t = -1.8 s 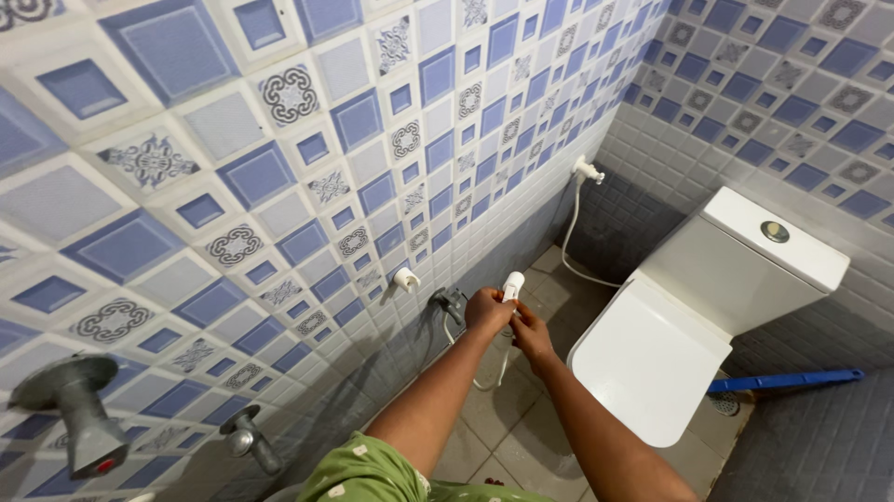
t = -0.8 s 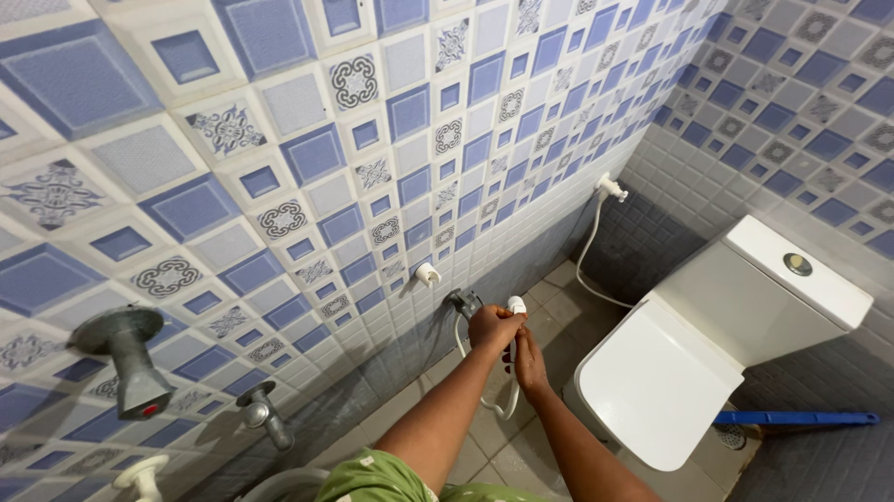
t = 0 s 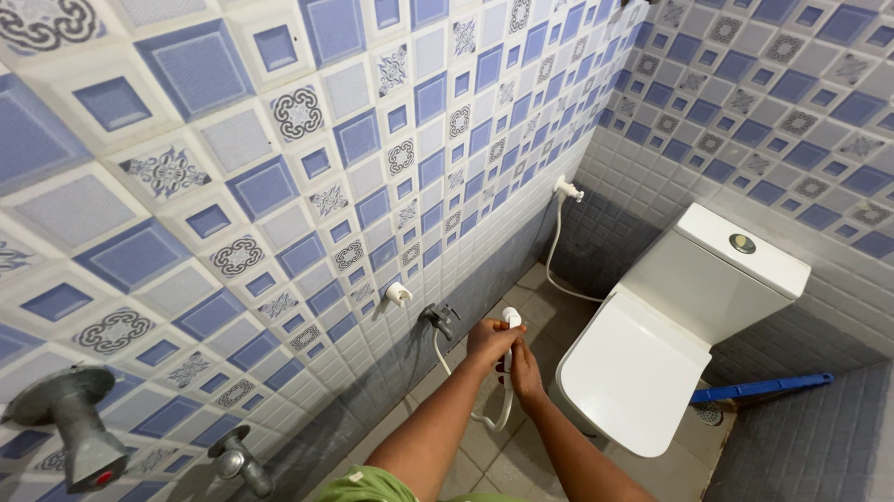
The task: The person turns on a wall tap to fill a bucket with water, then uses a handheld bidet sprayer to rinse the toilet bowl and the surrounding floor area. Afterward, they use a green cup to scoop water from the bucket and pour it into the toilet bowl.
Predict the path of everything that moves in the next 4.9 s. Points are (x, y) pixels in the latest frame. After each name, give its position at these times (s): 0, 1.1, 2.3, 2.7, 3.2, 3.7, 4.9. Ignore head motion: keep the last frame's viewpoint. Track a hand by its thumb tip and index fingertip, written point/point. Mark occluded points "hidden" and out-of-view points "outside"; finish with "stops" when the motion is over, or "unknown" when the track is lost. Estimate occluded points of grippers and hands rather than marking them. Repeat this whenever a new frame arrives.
white handheld bidet sprayer: (511, 329) (506, 345) (517, 336) (517, 338) (510, 354) (521, 358) (529, 364)
left hand: (522, 329)/(510, 334) (515, 346)/(498, 337) (517, 342)/(507, 332) (519, 341)/(509, 333) (513, 356)/(502, 349) (521, 365)/(512, 356) (532, 368)/(521, 359)
right hand: (519, 339)/(504, 343) (511, 354)/(501, 355) (515, 348)/(513, 341) (515, 353)/(518, 343) (512, 363)/(505, 362) (518, 371)/(516, 365) (531, 374)/(522, 370)

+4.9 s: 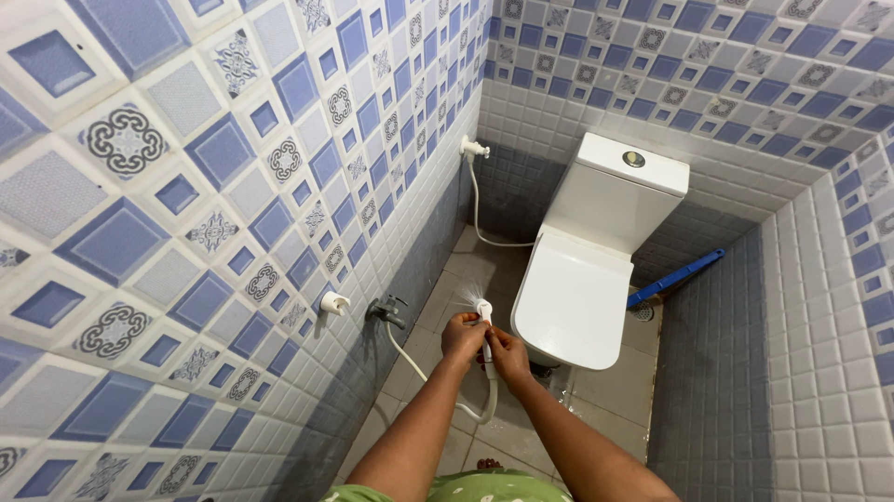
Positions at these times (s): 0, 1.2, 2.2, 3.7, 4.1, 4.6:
white handheld bidet sprayer: (485, 321) (665, 461) (684, 476) (525, 363) (512, 342) (509, 340)
left hand: (487, 323)/(476, 318) (640, 462)/(626, 445) (672, 470)/(657, 452) (535, 361)/(519, 359) (516, 346)/(507, 343) (512, 344)/(504, 340)
right hand: (488, 329)/(480, 328) (682, 463)/(660, 453) (703, 476)/(676, 468) (528, 373)/(518, 364) (514, 360)/(513, 350) (511, 351)/(507, 346)

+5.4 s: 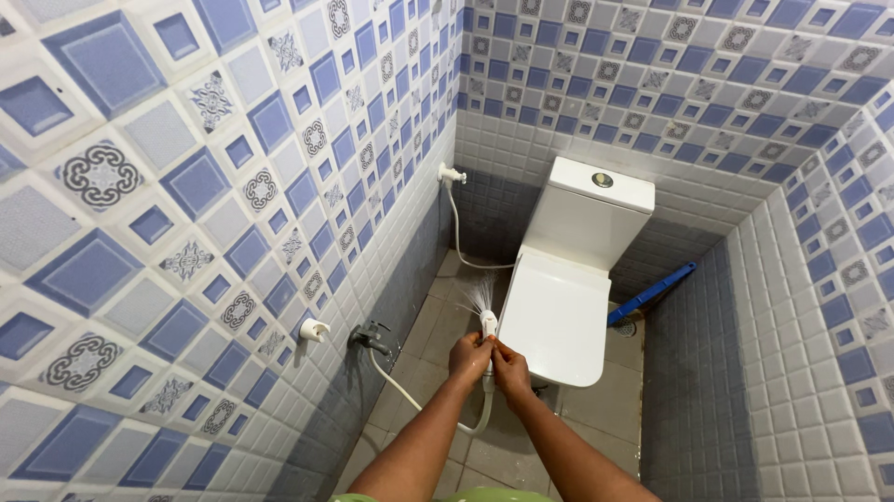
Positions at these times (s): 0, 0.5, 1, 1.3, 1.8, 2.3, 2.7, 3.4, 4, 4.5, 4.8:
white handheld bidet sprayer: (489, 333) (486, 334) (485, 336) (486, 337) (484, 337) (486, 343) (487, 345) (491, 365) (550, 418) (648, 453) (680, 428)
left hand: (492, 337)/(484, 335) (491, 340)/(482, 335) (489, 341)/(481, 336) (490, 343)/(479, 337) (489, 342)/(478, 338) (491, 348)/(480, 343) (492, 349)/(480, 345) (496, 365)/(495, 371) (552, 418)/(548, 430) (624, 445)/(607, 432) (662, 449)/(651, 435)
right hand: (492, 343)/(488, 341) (489, 346)/(484, 343) (488, 346)/(483, 342) (488, 349)/(485, 345) (488, 348)/(485, 346) (490, 353)/(484, 353) (491, 355)/(482, 360) (495, 370)/(486, 373) (553, 420)/(539, 427) (663, 451)/(646, 449) (692, 433)/(671, 425)

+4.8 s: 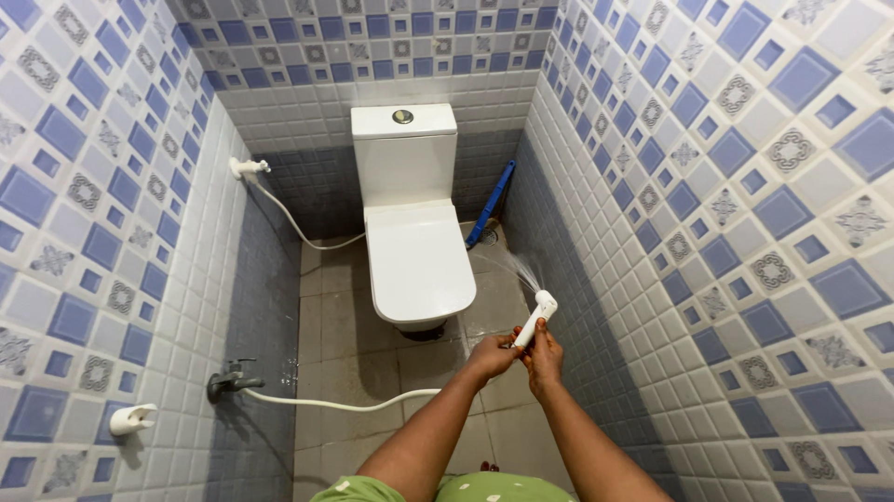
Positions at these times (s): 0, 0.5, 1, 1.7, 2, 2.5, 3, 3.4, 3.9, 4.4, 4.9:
white handheld bidet sprayer: (532, 322) (543, 309) (545, 304) (543, 321) (556, 322) (554, 343) (551, 339) (545, 336) (539, 338) (542, 356) (501, 390)
left hand: (522, 349)/(515, 340) (530, 333)/(523, 330) (537, 329)/(528, 325) (539, 338)/(530, 335) (541, 346)/(525, 339) (537, 355)/(521, 349) (520, 363)/(506, 357) (501, 367)/(489, 360) (489, 365)/(478, 358) (481, 367)/(472, 360) (456, 377)/(449, 373)
right hand: (542, 322)/(529, 323) (554, 309)/(538, 312) (556, 303)/(540, 304) (551, 314)/(536, 321) (564, 318)/(552, 319) (564, 336)/(553, 337) (566, 337)/(551, 335) (560, 335)/(547, 331) (554, 338)/(542, 334) (555, 351)/(546, 351) (514, 376)/(499, 387)

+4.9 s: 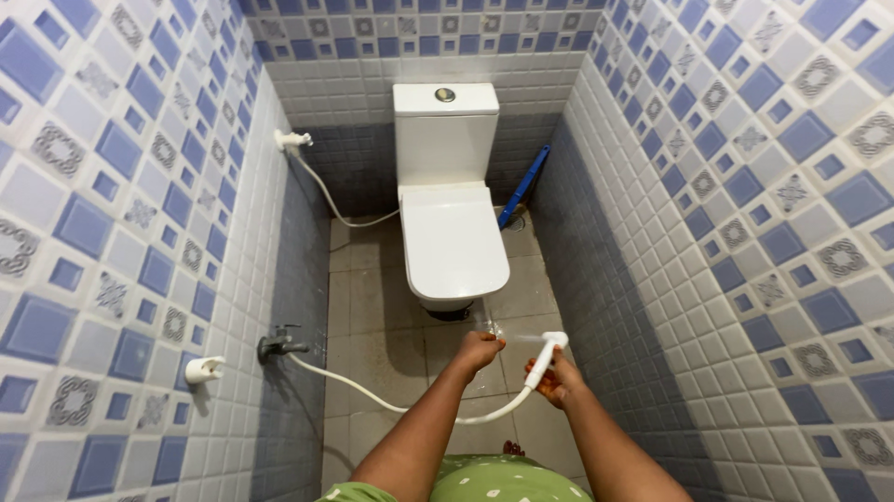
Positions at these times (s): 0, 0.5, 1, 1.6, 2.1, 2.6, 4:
white handheld bidet sprayer: (543, 358) (455, 318) (432, 317) (424, 309) (421, 314) (416, 329) (464, 354)
left hand: (504, 342)/(495, 339) (442, 341)/(434, 341) (425, 333)/(414, 332) (424, 327)/(419, 325) (427, 330)/(422, 330) (422, 341)/(424, 349) (432, 355)/(432, 358)
right hand: (558, 345)/(541, 356) (470, 306)/(452, 314) (439, 300)/(429, 313) (428, 297)/(422, 311) (422, 304)/(422, 319) (414, 316)/(415, 329) (455, 347)/(459, 354)

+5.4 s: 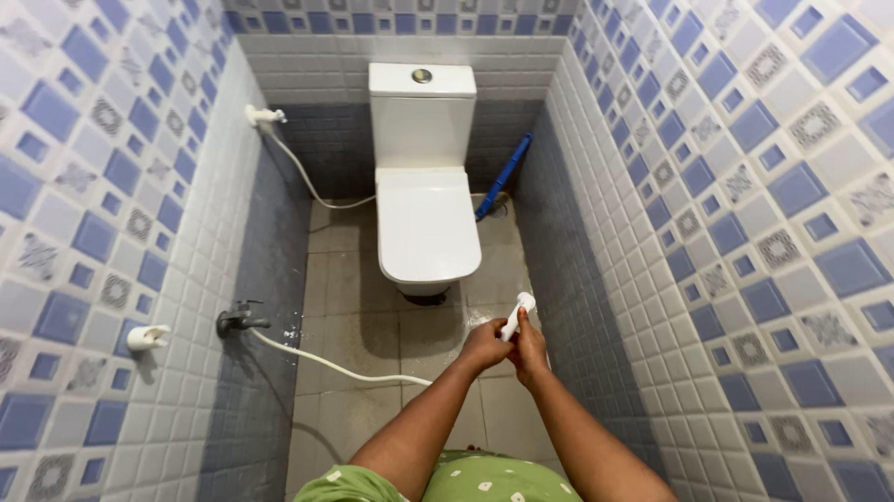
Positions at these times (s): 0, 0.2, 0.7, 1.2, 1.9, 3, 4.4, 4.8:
white handheld bidet sprayer: (515, 318) (486, 305) (357, 300) (159, 319) (73, 323) (69, 305) stops
left hand: (513, 344)/(505, 320) (492, 337)/(482, 312) (360, 318)/(347, 303) (175, 330)/(155, 312) (90, 329)/(69, 313) (165, 417)/(152, 419) outside outside
right hand: (523, 310)/(506, 324) (486, 305)/(476, 314) (364, 318)/(362, 303) (194, 335)/(193, 318) (117, 325)/(117, 313) (189, 358)/(181, 326) outside outside

